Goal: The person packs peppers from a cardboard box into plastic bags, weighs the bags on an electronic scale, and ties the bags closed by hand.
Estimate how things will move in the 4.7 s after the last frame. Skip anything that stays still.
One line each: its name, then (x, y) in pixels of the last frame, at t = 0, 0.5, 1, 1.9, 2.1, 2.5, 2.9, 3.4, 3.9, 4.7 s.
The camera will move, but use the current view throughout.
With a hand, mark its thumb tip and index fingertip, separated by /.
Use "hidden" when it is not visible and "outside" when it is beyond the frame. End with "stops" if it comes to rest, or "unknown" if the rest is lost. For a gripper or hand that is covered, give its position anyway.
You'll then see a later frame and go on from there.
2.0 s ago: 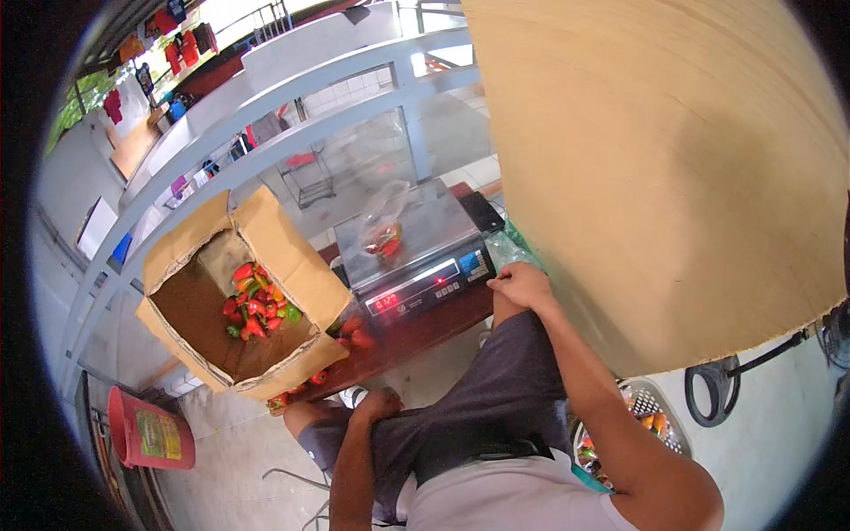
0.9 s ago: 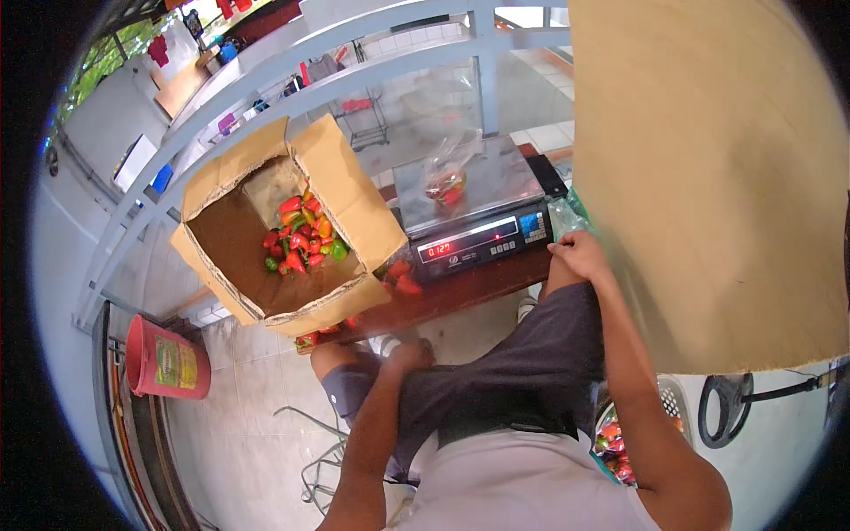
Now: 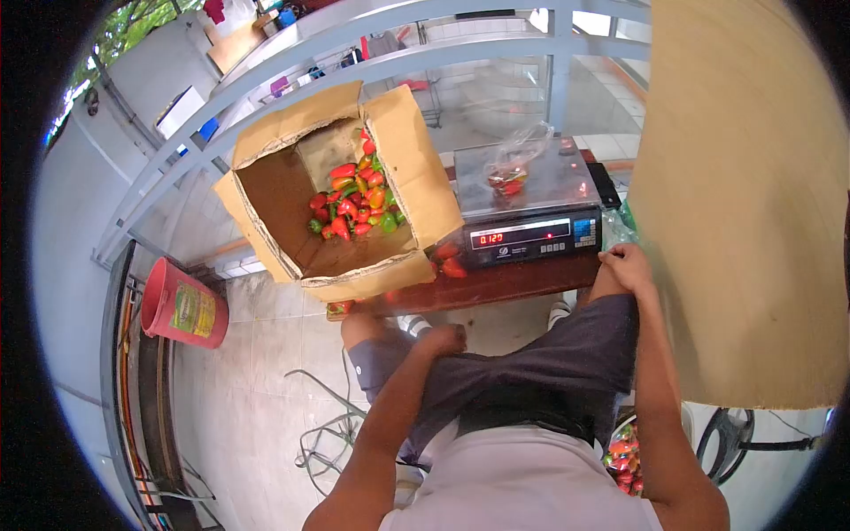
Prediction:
clear plastic bag of peppers: (510, 171) (510, 171) (510, 171) (510, 171) (516, 170) (530, 176) (539, 175) (539, 174) (539, 175) (533, 183)
green pepper: (388, 223) (388, 223) (388, 223) (471, 156) (518, 124) hidden hidden hidden hidden hidden
left hand: (462, 347)/(459, 340) (462, 346)/(460, 340) (355, 227)/(354, 214) (480, 168)/(471, 138) (518, 136)/(521, 118) (511, 129)/(512, 109) (491, 161)/(490, 147) (447, 227)/(445, 215) (547, 138)/(555, 125) (537, 153)/(535, 146)
right hand: (601, 255)/(609, 258) (603, 254)/(609, 257) (602, 258)/(611, 259) (542, 145)/(539, 135) (536, 143)/(532, 124) (546, 129)/(540, 105) (562, 128)/(560, 106) (607, 211)/(611, 193) (579, 142)/(570, 127) (542, 133)/(536, 116)

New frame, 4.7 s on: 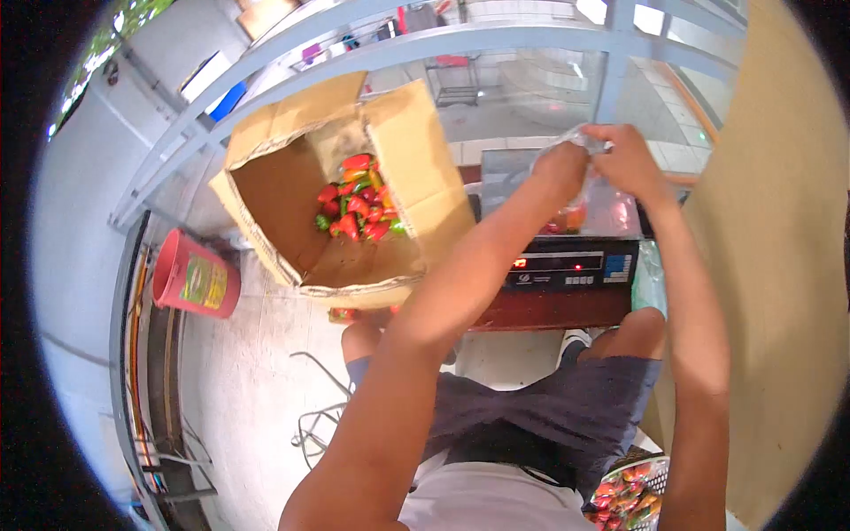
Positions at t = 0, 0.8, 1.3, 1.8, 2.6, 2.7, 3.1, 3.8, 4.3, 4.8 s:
clear plastic bag of peppers: (568, 210) (538, 195) (531, 201) (531, 213) (538, 211) (538, 212) (556, 210) (567, 206) (559, 205) (543, 263)
green pepper: hidden hidden hidden hidden hidden hidden (522, 156) (576, 197) (576, 197) hidden
left hand: (579, 178)/(578, 168) (458, 323)/(477, 316) (398, 326)/(406, 323) (394, 330)/(406, 325) (389, 230)/(381, 221) (387, 232)/(377, 220) (528, 173)/(526, 137) (542, 184)/(519, 116) (571, 164)/(530, 78) (666, 193)/(629, 170)
right hand: (589, 156)/(584, 132) (597, 127)/(578, 97) (580, 144)/(562, 110) (597, 152)/(579, 110) (597, 159)/(583, 111) (594, 167)/(579, 115) (589, 163)/(565, 116) (625, 151)/(612, 106) (599, 224)/(621, 173) (541, 226)/(541, 204)

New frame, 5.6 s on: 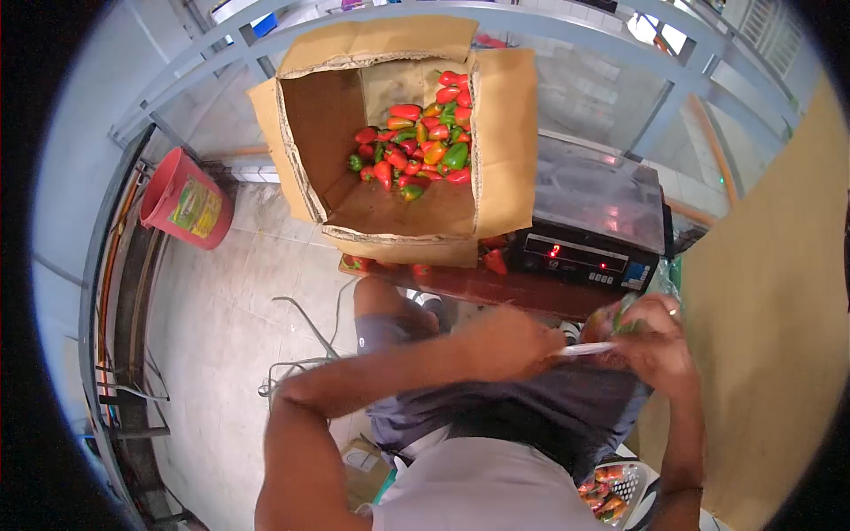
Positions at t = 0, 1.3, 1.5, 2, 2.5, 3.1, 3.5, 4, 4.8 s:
clear plastic bag of peppers: (614, 328) (601, 280) (584, 390) (572, 334) (557, 332) (593, 349) (620, 483) hidden hidden
left hand: (561, 364)/(547, 353) (592, 374)/(597, 365) (571, 345)/(574, 340) (576, 338)/(568, 315) (566, 339)/(570, 320) (599, 344)/(585, 295) (618, 395)/(632, 371) (543, 361)/(545, 343) (513, 368)/(515, 353)
right hand: (618, 346)/(621, 338) (616, 320)/(613, 312) (589, 351)/(580, 314) (580, 330)/(583, 324) (572, 336)/(572, 332) (597, 394)/(607, 386) (654, 468)/(633, 456) (665, 364)/(660, 356) (652, 313)/(659, 307)

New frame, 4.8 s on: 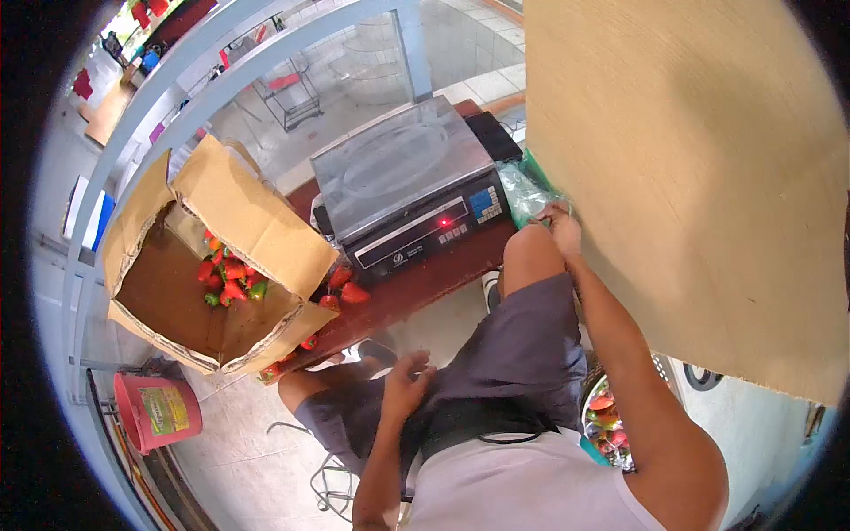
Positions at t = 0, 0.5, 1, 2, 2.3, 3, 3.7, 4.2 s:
clear plastic bag: hidden hidden (536, 206) (407, 336) (405, 341) (399, 359) (416, 347) (422, 348)
left hand: (431, 371)/(425, 356) (436, 373)/(430, 358) (433, 374)/(427, 359) (382, 341)/(393, 342) (387, 346)/(362, 323) (387, 358)/(400, 352) (392, 371)/(394, 370) (400, 365)/(404, 376)
right hand: (533, 222)/(538, 210) (534, 222)/(536, 216) (559, 189)/(558, 198) (465, 287)/(456, 293) (443, 327)/(448, 327) (410, 340)/(401, 307) (428, 341)/(434, 324) (433, 340)/(441, 323)

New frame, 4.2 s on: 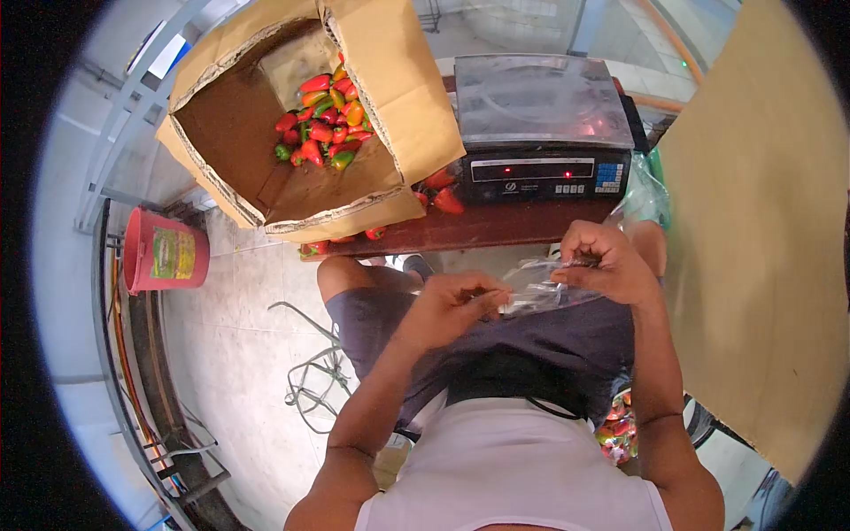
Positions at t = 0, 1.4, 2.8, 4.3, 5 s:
clear plastic bag: (538, 283) (517, 263) (522, 245) (518, 265) (566, 228)
left hand: (506, 292)/(501, 305) (489, 281)/(477, 280) (515, 291)/(513, 274) (488, 308)/(487, 296) (353, 145)/(335, 123)
right hand: (555, 279)/(571, 265) (519, 298)/(529, 291) (569, 260)/(570, 257) (564, 275)/(558, 259) (600, 245)/(598, 228)

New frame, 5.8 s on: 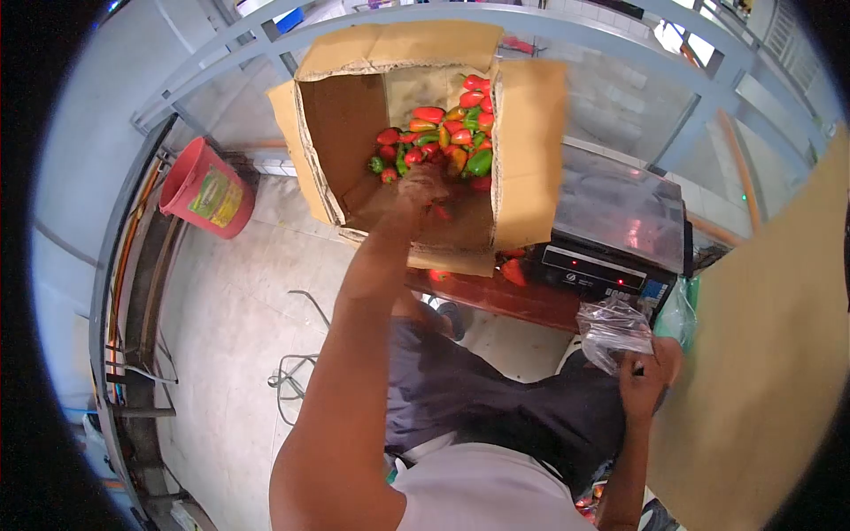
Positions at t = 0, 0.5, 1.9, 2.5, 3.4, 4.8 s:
clear plastic bag: (614, 332) (565, 308) (627, 184) (636, 214) (634, 226) (634, 226)
handful of red peppers: (436, 206) (468, 238) hidden hidden hidden hidden
left hand: (445, 192)/(442, 177) (433, 226)/(481, 204) (451, 179)/(457, 160) (459, 172)/(451, 158) (497, 300)/(498, 277) (452, 194)/(450, 175)
right hand: (632, 357)/(638, 353) (586, 335)/(596, 309) (641, 190)/(656, 148) (652, 245)/(665, 202) (649, 320)/(661, 294) (652, 307)/(659, 292)

